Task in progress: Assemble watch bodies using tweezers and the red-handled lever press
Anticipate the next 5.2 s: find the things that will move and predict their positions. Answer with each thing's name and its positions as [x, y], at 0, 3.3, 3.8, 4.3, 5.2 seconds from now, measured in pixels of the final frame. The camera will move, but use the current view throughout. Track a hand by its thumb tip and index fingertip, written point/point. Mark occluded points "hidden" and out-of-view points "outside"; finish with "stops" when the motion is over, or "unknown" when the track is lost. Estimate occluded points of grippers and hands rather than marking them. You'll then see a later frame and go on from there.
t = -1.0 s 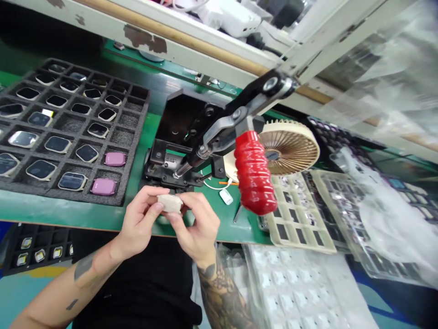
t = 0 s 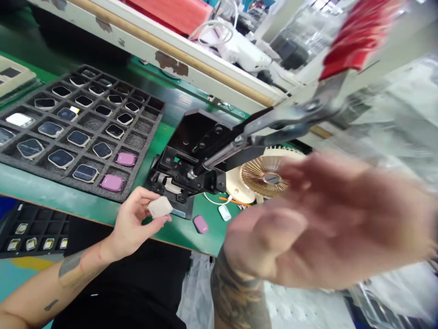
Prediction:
metal tweezers: [235, 228] [235, 228] [241, 232] [249, 238] [210, 225]
right hand: [278, 214]/[351, 168] [277, 220]/[283, 210] [247, 233]/[239, 223] [239, 233]/[236, 228] [200, 221]/[199, 221]

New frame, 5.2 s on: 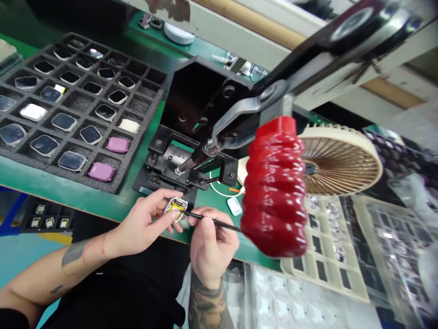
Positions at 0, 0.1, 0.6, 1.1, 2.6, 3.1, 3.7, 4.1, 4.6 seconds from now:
metal tweezers: [214, 222] [208, 229] [244, 250] [297, 221] hidden hidden [248, 229] stops
cream watch body: [176, 209] [176, 208] [171, 196] [174, 212] [172, 213] [176, 217] [176, 216] [176, 216] [172, 217]
left hand: [180, 212]/[185, 196] [180, 211]/[184, 195] [176, 203]/[179, 190] [175, 213]/[174, 193] [178, 220]/[184, 213] [175, 220]/[179, 213] [178, 220]/[181, 212] [176, 220]/[180, 211] [175, 221]/[173, 208]
right hand: [202, 217]/[200, 218] [204, 225]/[200, 224] [243, 252]/[231, 248] [274, 207]/[279, 197] [224, 184]/[219, 184] [230, 179]/[224, 180] [229, 185]/[225, 189] [231, 185]/[229, 190] [356, 266]/[340, 260]

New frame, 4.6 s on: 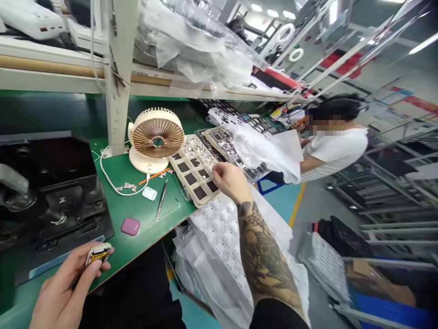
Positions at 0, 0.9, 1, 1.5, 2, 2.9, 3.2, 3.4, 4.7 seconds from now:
cream watch body: [99, 255] [93, 249] [95, 245] [102, 250] [102, 256] hidden hidden hidden [84, 250]
cream watch back cover: hidden hidden hidden hidden hidden hidden hidden [225, 205] [84, 252]
left hand: [99, 257]/[99, 243] [96, 255]/[88, 234] [98, 252]/[90, 237] [103, 253]/[108, 246] [106, 255]/[108, 263] unknown
right hand: [216, 172]/[212, 174] [204, 177]/[205, 178] [203, 177]/[205, 178] [198, 170]/[195, 170] [108, 247]/[99, 260] [218, 215]/[214, 212] [214, 206]/[214, 198] [226, 206]/[220, 203] [98, 248]/[90, 236]

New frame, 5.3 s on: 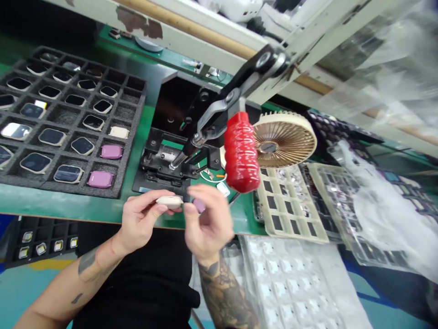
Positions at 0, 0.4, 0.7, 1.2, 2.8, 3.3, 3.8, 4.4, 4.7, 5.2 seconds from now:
red-handled press lever: [241, 154] [258, 153] [274, 152] stops
metal tweezers: [235, 198] [235, 198] [235, 198] [235, 198] [235, 198] [235, 198] [236, 213] [195, 213] [196, 205] [191, 204]
cream watch body: hidden hidden [167, 171] [170, 180] [125, 109] stops
cream watch body: [170, 201] [169, 190] [156, 203] [152, 182] hidden hidden hidden hidden hidden hidden
cream watch back cover: [170, 200] [169, 190] [156, 203] [152, 182] hidden hidden hidden hidden hidden hidden
left hand: [170, 202]/[177, 195] [176, 199]/[172, 176] [162, 212]/[158, 194] [149, 189]/[155, 172] [108, 92]/[116, 91] unknown

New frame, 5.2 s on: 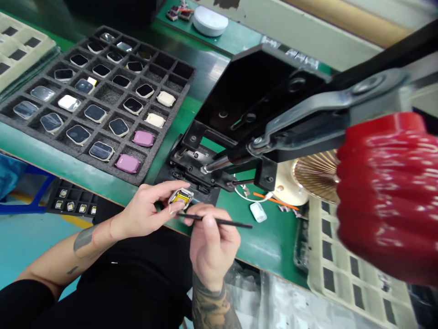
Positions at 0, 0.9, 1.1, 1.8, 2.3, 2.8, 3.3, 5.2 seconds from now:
metal tweezers: [216, 220] [427, 242] [329, 252] [289, 252] stops
cream watch body: [181, 200] [193, 206] [195, 216] [192, 216] [193, 212] [201, 219] [200, 219] [189, 210]
left hand: [181, 206]/[189, 186] [192, 208]/[194, 186] [195, 220]/[197, 207] [197, 222]/[193, 209] [197, 216]/[191, 203] [205, 225]/[209, 222] [204, 226]/[211, 218] [194, 217]/[196, 192]
right hand: [208, 217]/[198, 216] [377, 223]/[360, 214] [316, 228]/[323, 216] [375, 254]/[359, 244] [398, 252]/[381, 239] [224, 222]/[237, 212] [217, 225]/[216, 221] outside/[333, 313]

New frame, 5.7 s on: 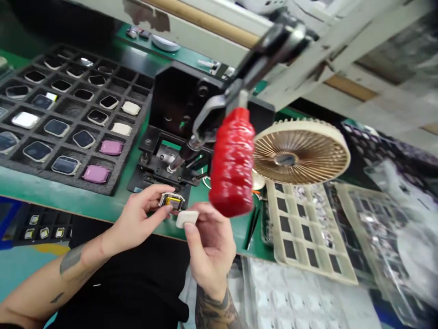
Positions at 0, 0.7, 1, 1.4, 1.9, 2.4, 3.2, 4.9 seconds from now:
red-handled press lever: [233, 164] [233, 164] [233, 164] [233, 164] [262, 116] hidden hidden hidden
cream watch body: hidden hidden hidden hidden hidden [160, 180] [190, 199] [124, 89]
cream watch body: [172, 202] [173, 199] [168, 202] [174, 215] [172, 211] [170, 240] [160, 177] hidden
cream watch back cover: [187, 218] [180, 211] [169, 200] [175, 213] [172, 211] [170, 239] [160, 177] hidden
cream watch back cover: hidden hidden hidden hidden hidden [160, 180] [190, 199] [124, 89]
left hand: [172, 207]/[176, 192] [169, 209]/[176, 190] [170, 205]/[177, 192] [167, 219]/[173, 214] [175, 222]/[173, 206] [165, 244]/[177, 230] [153, 183]/[161, 173] [130, 94]/[129, 86]
right hand: [191, 221]/[196, 206] [179, 220]/[179, 208] [174, 211]/[171, 202] [176, 217]/[175, 212] unknown

